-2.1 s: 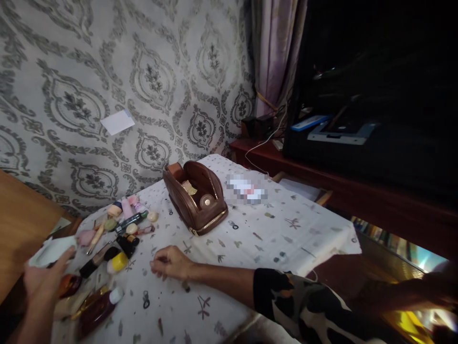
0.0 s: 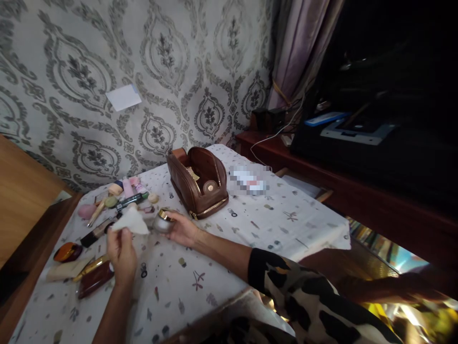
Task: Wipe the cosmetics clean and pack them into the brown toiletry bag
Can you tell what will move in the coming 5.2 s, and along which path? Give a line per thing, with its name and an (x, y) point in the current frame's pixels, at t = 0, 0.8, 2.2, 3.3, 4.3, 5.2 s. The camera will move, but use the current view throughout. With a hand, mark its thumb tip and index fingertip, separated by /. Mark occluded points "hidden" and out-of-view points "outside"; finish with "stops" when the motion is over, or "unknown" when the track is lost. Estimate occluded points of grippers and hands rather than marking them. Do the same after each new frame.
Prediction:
white wet wipe: (132, 223) (159, 241) (149, 237) (143, 235) (148, 236) (145, 247)
frosted cream jar with gold lid: (163, 221) (159, 231) (159, 236) (153, 232) (157, 228) (152, 233)
left hand: (133, 228)/(136, 227) (164, 231)/(157, 216) (140, 223)/(152, 220) (144, 226)/(153, 222) (158, 231)/(156, 220) (131, 223)/(148, 221)
right hand: (164, 211)/(163, 214) (155, 226)/(154, 228) (152, 251)/(146, 237) (154, 234)/(159, 226) (159, 231)/(164, 223) (153, 244)/(159, 227)

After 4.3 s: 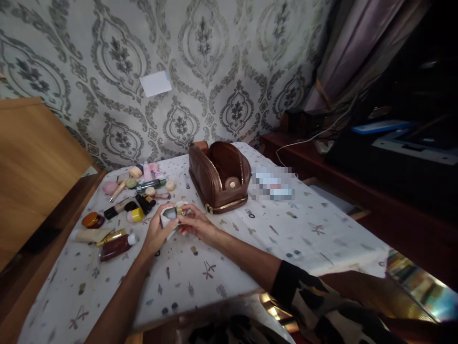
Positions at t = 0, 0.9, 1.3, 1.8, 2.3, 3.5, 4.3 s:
white wet wipe: (166, 220) (161, 229) (165, 231) stops
left hand: (176, 217)/(174, 206) (152, 204)/(166, 206) (162, 209)/(172, 207) (165, 209)/(171, 209) (165, 208)/(170, 209) (164, 208)/(169, 209) (161, 205)/(170, 207)
right hand: (178, 217)/(181, 211) (170, 228)/(176, 213) (176, 213)/(179, 219) (172, 225)/(175, 216) (170, 229)/(174, 210) (172, 229)/(173, 211) (174, 230)/(169, 209)

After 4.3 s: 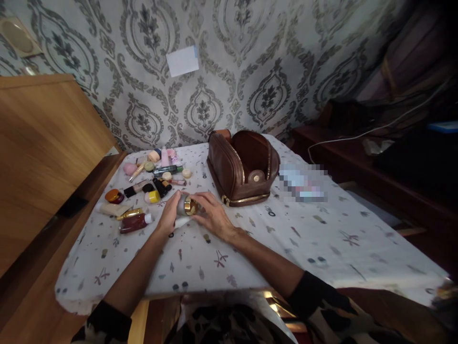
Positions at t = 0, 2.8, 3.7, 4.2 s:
white wet wipe: (181, 219) (195, 218) (164, 205) (164, 207)
left hand: (179, 190)/(187, 193) (195, 200)/(196, 209) (154, 186)/(157, 192) (155, 189)/(158, 194)
right hand: (190, 216)/(187, 195) (241, 147)/(241, 152) (175, 202)/(188, 211) (176, 203)/(189, 212)

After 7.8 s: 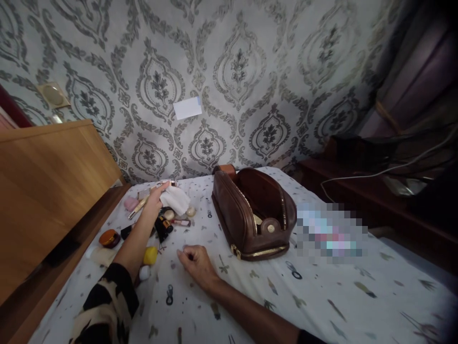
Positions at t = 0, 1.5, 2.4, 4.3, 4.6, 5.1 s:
white wet wipe: (175, 200) (181, 244) (175, 240) (172, 249) (172, 250) (181, 248)
round pink compact: (167, 184) (185, 238) (190, 242) (184, 252) (185, 252) (189, 242)
left hand: (171, 182)/(169, 184) (187, 250)/(186, 224) (173, 231)/(173, 236) (171, 230)/(178, 234) (171, 230)/(178, 235) (189, 247)/(186, 228)
right hand: (178, 252)/(190, 265) (184, 244)/(194, 222) (197, 233)/(194, 233) (187, 246)/(184, 241) (188, 245)/(183, 243) (193, 235)/(188, 244)

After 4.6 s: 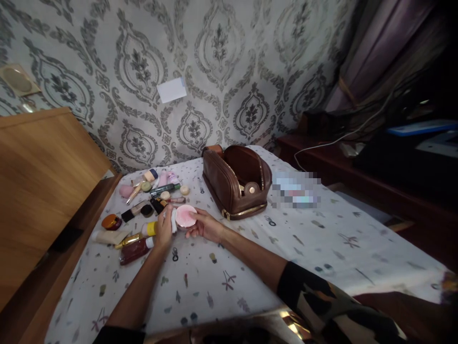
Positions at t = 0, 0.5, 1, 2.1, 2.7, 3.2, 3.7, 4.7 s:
white wet wipe: (173, 221) (181, 217) (172, 220) (179, 216) (170, 213) (185, 217) (173, 214) (181, 224)
round pink compact: (185, 216) (188, 208) (184, 217) (187, 210) (184, 213) (190, 207) (186, 209) (184, 217)
left hand: (171, 204)/(177, 209) (188, 214)/(183, 200) (171, 205)/(176, 203) (183, 212)/(179, 198) (172, 207)/(172, 199) (192, 217)/(184, 199) (178, 209)/(176, 195) (175, 208)/(178, 196)
right hand: (187, 212)/(183, 213) (190, 206)/(187, 214) (185, 221)/(181, 210) (189, 212)/(187, 205) (189, 210)/(191, 211) (191, 209)/(192, 206) (194, 204)/(194, 207) (188, 222)/(182, 212)

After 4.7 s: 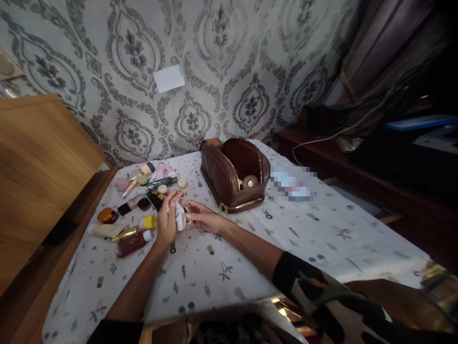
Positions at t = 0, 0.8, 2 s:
white wet wipe: (180, 217) (175, 207) (165, 207)
left hand: (173, 201)/(176, 189) (166, 199)/(171, 189) (167, 198)/(169, 196)
right hand: (186, 215)/(180, 205) (186, 210)/(183, 199) (192, 207)/(184, 211)

